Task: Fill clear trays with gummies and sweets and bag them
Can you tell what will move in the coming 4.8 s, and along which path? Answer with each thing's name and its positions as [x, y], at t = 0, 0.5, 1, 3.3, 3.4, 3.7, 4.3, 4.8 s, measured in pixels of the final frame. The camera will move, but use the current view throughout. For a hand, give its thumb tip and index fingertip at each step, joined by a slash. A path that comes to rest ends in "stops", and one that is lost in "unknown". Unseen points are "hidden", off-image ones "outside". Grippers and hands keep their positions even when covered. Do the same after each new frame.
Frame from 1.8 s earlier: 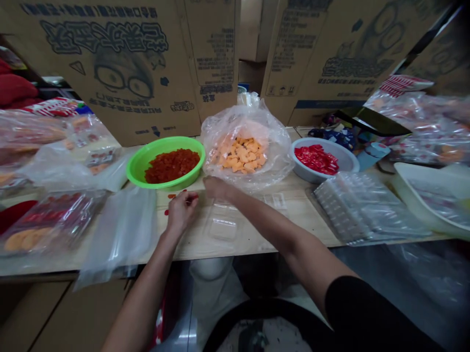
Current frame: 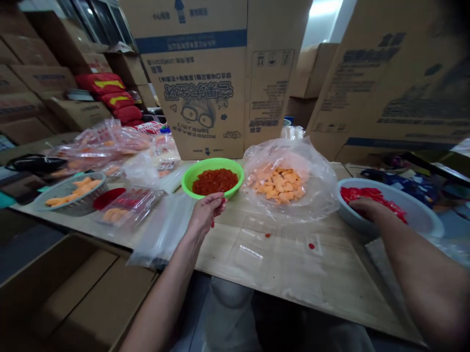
handful of orange-red gummies: hidden hidden hidden hidden [215, 179] [255, 222] [249, 223] [249, 219]
left hand: [224, 201]/[225, 197] [238, 215]/[242, 212] [221, 214]/[217, 209] unknown

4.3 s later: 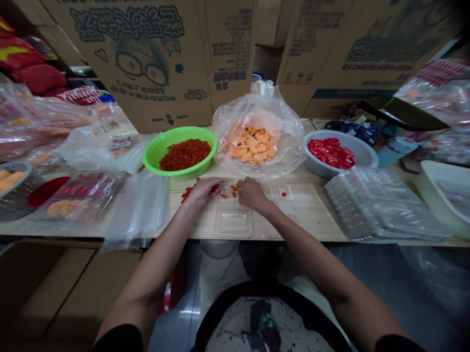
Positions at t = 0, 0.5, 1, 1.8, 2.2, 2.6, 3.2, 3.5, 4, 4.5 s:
handful of orange-red gummies: [222, 188] [223, 184] [218, 183] [234, 187] [264, 184] [263, 181] [271, 180] [270, 181] [269, 187] [274, 185]
left hand: [222, 180]/[224, 183] [222, 184]/[224, 185] [224, 184]/[221, 186] [232, 192]/[235, 194] [267, 188]/[266, 187] [270, 180]/[267, 183] [278, 180]/[270, 185] [273, 179]/[274, 183] [272, 189]/[268, 188] [276, 187]/[278, 187]
right hand: [243, 194]/[239, 187] [251, 185]/[248, 184] [251, 187]/[247, 182] [254, 200]/[246, 195] [291, 215]/[282, 209] [292, 212]/[283, 205] [292, 214]/[282, 208] [291, 215]/[282, 209] stops

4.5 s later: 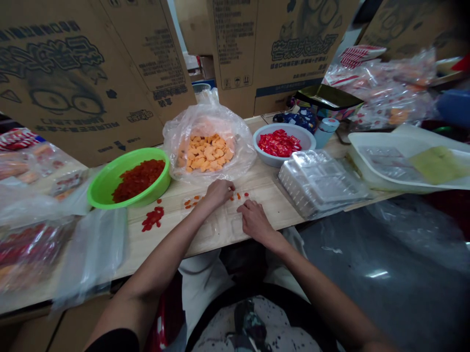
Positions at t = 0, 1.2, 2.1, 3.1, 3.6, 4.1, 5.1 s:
handful of orange-red gummies: [231, 190] [227, 192] [243, 187] [234, 197] stops
handful of red sachets: hidden hidden hidden hidden hidden [241, 145] [212, 198]
left hand: [232, 192]/[235, 191] [228, 192]/[229, 193] [244, 181]/[245, 185] [219, 182]/[224, 181] [147, 196]/[151, 190] [192, 217]/[194, 207] [181, 222]/[189, 222]
right hand: [247, 217]/[239, 214] [246, 218]/[238, 214] [246, 218]/[238, 214] [249, 198]/[241, 193] [265, 152]/[270, 155] [242, 149]/[241, 148] [204, 200]/[205, 197]

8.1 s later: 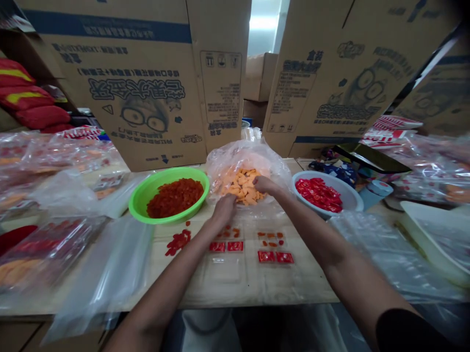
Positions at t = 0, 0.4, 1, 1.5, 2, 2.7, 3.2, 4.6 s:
orange mango-shaped sweets: hidden [234, 196] [225, 274] [212, 248] [219, 269] [221, 261] stops
orange mango-shaped sweets: hidden [267, 193] [254, 246] [239, 259] [229, 270] [233, 258] stops
left hand: [233, 203]/[238, 202] [234, 200]/[236, 195] [219, 277]/[227, 277] [216, 258]/[218, 244] [209, 286]/[220, 281] [226, 227]/[233, 217] [241, 192]/[241, 186] [279, 303]/[292, 305]

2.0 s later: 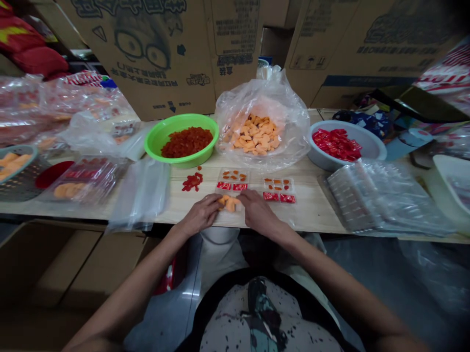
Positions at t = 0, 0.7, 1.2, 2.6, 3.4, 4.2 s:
orange mango-shaped sweets: [234, 203] [237, 194] stops
orange mango-shaped sweets: hidden hidden hidden [277, 215] [280, 206] [280, 206]
stack of clear plastic trays: [375, 198] [375, 198] [375, 198] [375, 198] [375, 198] [376, 183]
left hand: [216, 209]/[225, 207] [232, 165]/[239, 158] [249, 138]/[249, 132] [274, 223]/[284, 226] [245, 198]/[246, 182] [319, 208]/[324, 197]
right hand: [249, 211]/[236, 201] [262, 156]/[260, 146] unknown

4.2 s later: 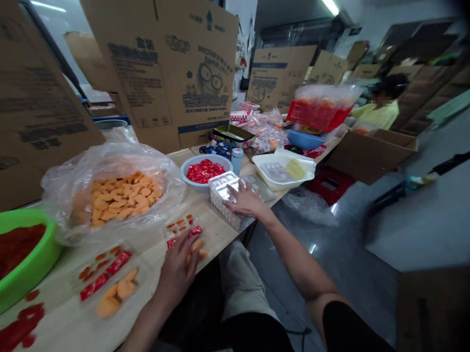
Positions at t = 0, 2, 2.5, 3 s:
clear plastic lids: [258, 189] [255, 183] [250, 174] [249, 173]
left hand: [195, 251]/[197, 237] [229, 204]/[224, 203] [232, 204]/[225, 202] unknown
right hand: [226, 200]/[230, 183] [255, 185]/[257, 174] [250, 182]/[254, 170] [250, 180]/[252, 167]

